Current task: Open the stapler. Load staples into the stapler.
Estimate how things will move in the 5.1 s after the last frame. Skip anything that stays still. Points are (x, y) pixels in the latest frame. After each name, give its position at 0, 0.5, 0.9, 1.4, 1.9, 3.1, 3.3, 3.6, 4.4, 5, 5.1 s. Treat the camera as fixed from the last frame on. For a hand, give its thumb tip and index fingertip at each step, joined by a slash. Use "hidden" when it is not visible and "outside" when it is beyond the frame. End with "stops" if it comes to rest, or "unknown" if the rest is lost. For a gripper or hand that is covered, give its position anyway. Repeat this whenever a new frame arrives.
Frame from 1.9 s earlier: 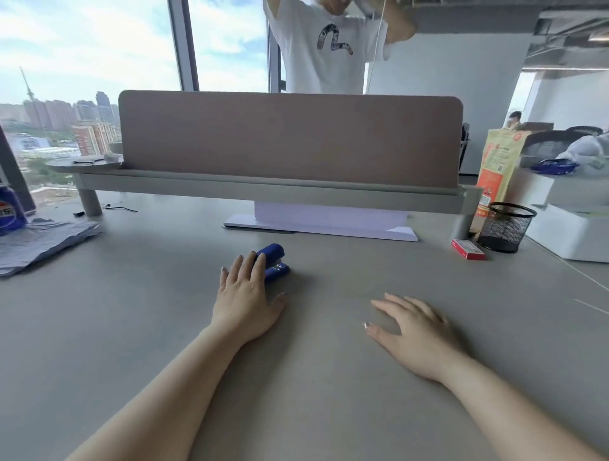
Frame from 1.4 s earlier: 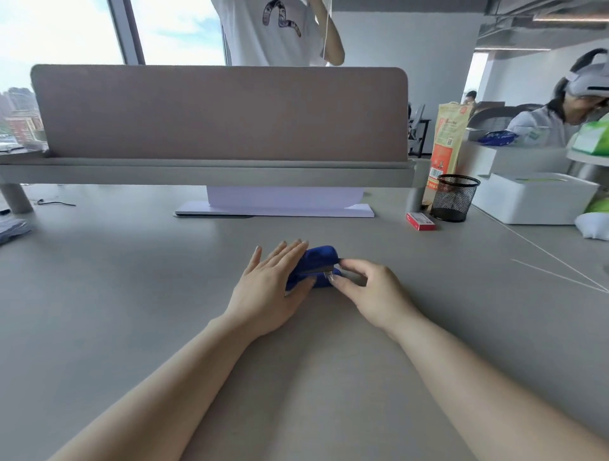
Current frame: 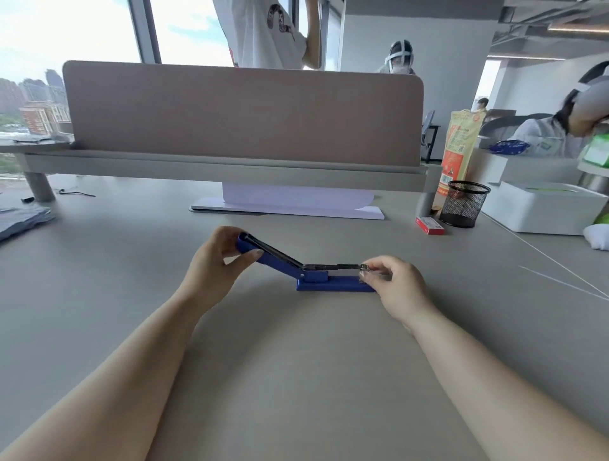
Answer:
small red and white staple box: (430, 225) (430, 225) (430, 225) (430, 225) (441, 235) (477, 302) (478, 303) (474, 303) (465, 310) stops
left hand: (259, 252)/(251, 235) (258, 268)/(240, 250) (414, 309)/(405, 271) (454, 300)/(435, 266) (454, 301)/(436, 267) (463, 314)/(458, 276) (462, 313)/(459, 276) (458, 312)/(455, 284) (455, 312)/(448, 288) stops
right hand: (362, 271)/(360, 267) (359, 273)/(363, 253) (451, 285)/(458, 266) (450, 242)/(456, 229) (435, 249)/(438, 234) (487, 314)/(496, 283) (486, 316)/(493, 283) (484, 321)/(491, 281) (506, 328)/(502, 296) (496, 316)/(491, 302) (496, 315)/(491, 300)

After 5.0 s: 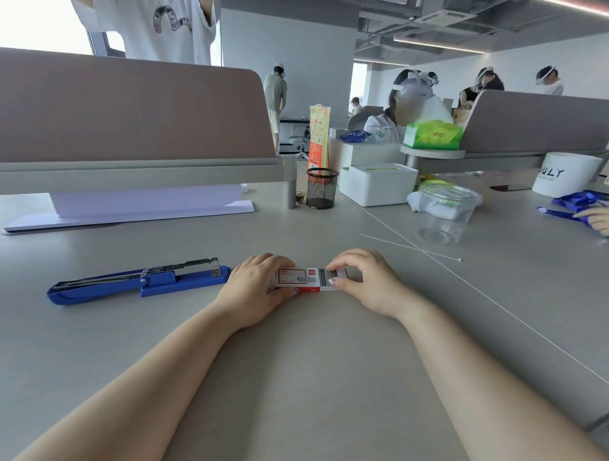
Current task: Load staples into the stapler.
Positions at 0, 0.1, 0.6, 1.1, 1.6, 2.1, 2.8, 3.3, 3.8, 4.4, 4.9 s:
small red and white staple box: (302, 279) (302, 279) (302, 279) (301, 280) (302, 279) (303, 279) (301, 276) (289, 278) stops
silver strip of staples: hidden hidden hidden (335, 276) (343, 256) (327, 258) (320, 257) (251, 244) (196, 259) (196, 263) hidden
left hand: (298, 287)/(294, 265) (297, 288)/(293, 265) (299, 287)/(294, 265) (296, 283)/(292, 263) (291, 284)/(289, 268) (295, 283)/(291, 268) (298, 282)/(291, 267) (173, 284)/(165, 255) (157, 278)/(158, 254) (150, 276)/(157, 255) (114, 281)/(51, 289)
right hand: (329, 280)/(326, 269) (330, 279)/(326, 267) (330, 277)/(330, 265) (341, 278)/(335, 272) (350, 254)/(347, 258) (334, 255)/(332, 261) (329, 255)/(325, 258) (260, 244)/(259, 245) (206, 256)/(203, 256) (204, 259)/(202, 258) (201, 281)/(220, 255)

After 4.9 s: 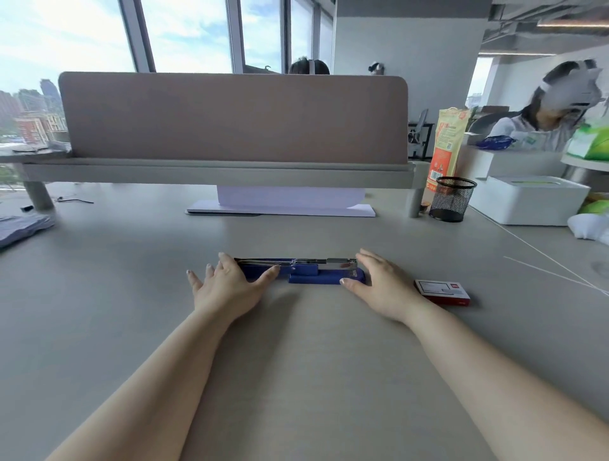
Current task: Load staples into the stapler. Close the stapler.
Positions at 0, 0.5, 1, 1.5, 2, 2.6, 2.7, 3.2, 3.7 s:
blue stapler: (297, 272) (309, 270) (336, 267) (338, 268) (340, 269) (333, 265) (323, 254) (309, 212) (310, 208)
small red and white staple box: (442, 292) (442, 292) (442, 292) (442, 292) (442, 292) (421, 292) (402, 272) (351, 222) (343, 214)
left hand: (274, 265)/(225, 262) (286, 234)/(255, 198) (326, 275)/(318, 239) (344, 280)/(337, 244) (344, 286)/(333, 242) (331, 282)/(322, 244) (318, 270)/(312, 236) (303, 225)/(303, 204) (305, 224)/(305, 201)
right hand: (342, 278)/(355, 256) (338, 280)/(356, 257) (359, 294)/(372, 255) (361, 279)/(360, 243) (382, 286)/(384, 252) (396, 298)/(406, 275) (381, 281)/(393, 261) (358, 227)/(344, 225) (350, 219)/(345, 223)

